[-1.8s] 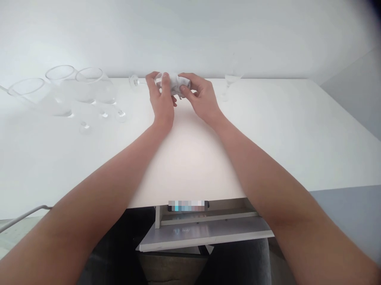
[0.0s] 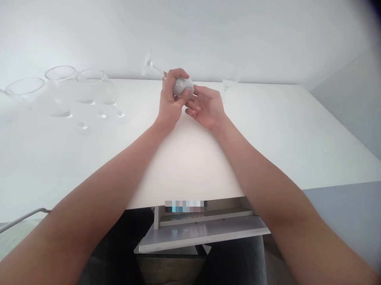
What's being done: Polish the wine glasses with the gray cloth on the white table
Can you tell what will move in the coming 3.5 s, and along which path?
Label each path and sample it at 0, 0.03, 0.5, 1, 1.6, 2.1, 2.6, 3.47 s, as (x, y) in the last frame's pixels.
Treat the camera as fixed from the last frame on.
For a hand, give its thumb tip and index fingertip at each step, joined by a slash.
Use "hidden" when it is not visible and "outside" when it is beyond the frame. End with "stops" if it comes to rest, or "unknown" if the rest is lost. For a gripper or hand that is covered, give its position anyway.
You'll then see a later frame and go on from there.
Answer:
gray cloth: (183, 87) (184, 86) (180, 87) (189, 84) (191, 84) (201, 78) (201, 80) (195, 97)
small clear wine glass: (173, 80) (173, 80) (171, 87) (178, 84) (180, 81) (189, 80) (192, 86) (180, 79)
left hand: (195, 88)/(187, 80) (194, 86)/(187, 80) (176, 71)/(175, 67) unknown
right hand: (190, 83)/(189, 92) (192, 79)/(190, 91) (180, 90)/(184, 83) (186, 85)/(191, 86) (190, 84)/(190, 87) (213, 71)/(210, 82) (225, 61)/(202, 79) (193, 81)/(203, 93)

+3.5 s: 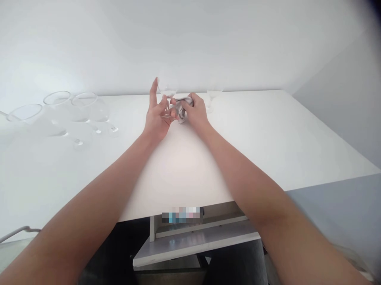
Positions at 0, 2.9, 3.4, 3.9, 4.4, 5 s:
gray cloth: (183, 108) (185, 91) (192, 94) (183, 95) (174, 107) (172, 115)
small clear wine glass: (167, 94) (182, 100) (187, 102) (187, 91) (170, 102) (167, 100)
left hand: (167, 93)/(161, 79) (189, 108)/(185, 123) (191, 111)/(186, 126) (179, 115)/(178, 116) (158, 89)/(174, 97) (160, 90)/(170, 94)
right hand: (180, 95)/(190, 105) (190, 82)/(185, 102) (195, 84)/(194, 92) (177, 86)/(180, 96) (176, 89)/(175, 104) (163, 104)/(168, 116)

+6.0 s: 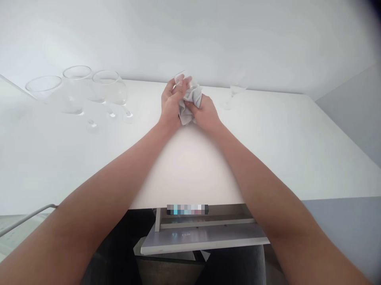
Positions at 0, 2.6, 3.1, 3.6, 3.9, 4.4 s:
gray cloth: (190, 104) (192, 107) (189, 105) (195, 97) (193, 103) (198, 101)
small clear wine glass: (185, 89) (184, 83) (183, 86) (184, 83) (183, 83) (175, 79)
left hand: (184, 77)/(187, 77) (184, 73)/(192, 81) (183, 73)/(189, 80) (186, 74)/(190, 77) (184, 74)/(189, 75) (177, 72)/(178, 66)
right hand: (183, 97)/(185, 98) (188, 85)/(191, 102) (184, 90)/(189, 98) (194, 87)/(198, 97) (195, 81)/(195, 97) (214, 76)/(202, 92)

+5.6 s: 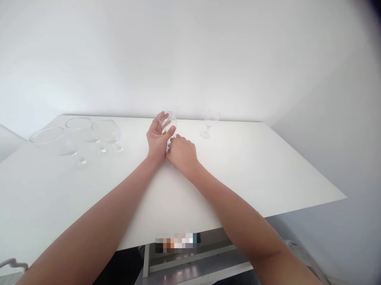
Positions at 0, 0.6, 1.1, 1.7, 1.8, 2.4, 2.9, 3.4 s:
gray cloth: (170, 146) (171, 163) (172, 166) (172, 163) (173, 163) (175, 161) (179, 151) (181, 145)
small clear wine glass: (168, 127) (175, 129) (177, 131) (180, 129) (182, 129) (187, 123) (197, 127) (195, 122)
left hand: (176, 127)/(165, 114) (182, 132)/(172, 115) (186, 132)/(175, 116) (187, 134)/(173, 114) (187, 133)/(174, 114) (187, 133)/(174, 116) (184, 130)/(177, 120) (184, 129)/(179, 122)
right hand: (173, 149)/(172, 149) (171, 153)/(170, 147) (171, 155)/(171, 150) (175, 153)/(172, 145) (174, 152)/(171, 144) (175, 147)/(176, 140) (181, 150)/(185, 142) (181, 139)/(189, 132)

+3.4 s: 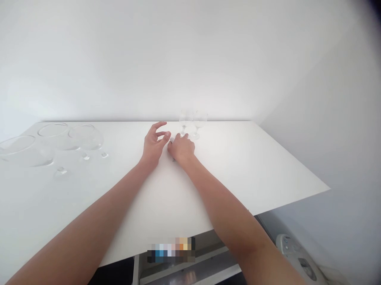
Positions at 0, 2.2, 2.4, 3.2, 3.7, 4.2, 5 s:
gray cloth: (172, 147) (163, 133) (160, 129) (149, 133) (157, 132) (160, 132) (162, 129)
tall clear wine glass: (92, 139) (140, 131) (141, 131) (140, 133) (146, 131) (149, 132) (154, 124)
left hand: (172, 131)/(167, 124) (130, 122)/(137, 126) (133, 121)/(138, 124) (136, 124)/(137, 126) (148, 123)/(144, 120) (153, 123)/(141, 121) (156, 123)/(154, 122)
right hand: (171, 141)/(180, 134) (164, 130)/(162, 125) (158, 130)/(161, 128) (149, 140)/(151, 126) (153, 134)/(157, 124) (163, 127)/(165, 121) unknown

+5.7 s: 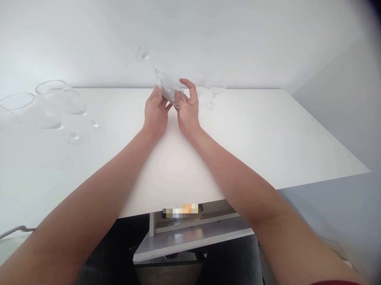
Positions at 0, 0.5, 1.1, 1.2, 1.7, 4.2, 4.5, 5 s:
gray cloth: (171, 89) (170, 87) (168, 89) (168, 88) (168, 88) (177, 113) (180, 105) (181, 98)
tall clear wine glass: (164, 80) (162, 78) (159, 79) (158, 78) (160, 79) (173, 88) (158, 85) (170, 88)
right hand: (178, 82)/(179, 80) (179, 81)/(180, 81) (178, 83)/(178, 82) (180, 82)/(180, 81) (181, 81)/(180, 82) (179, 82)/(184, 70) (187, 94)/(184, 78) (180, 81)/(185, 98)

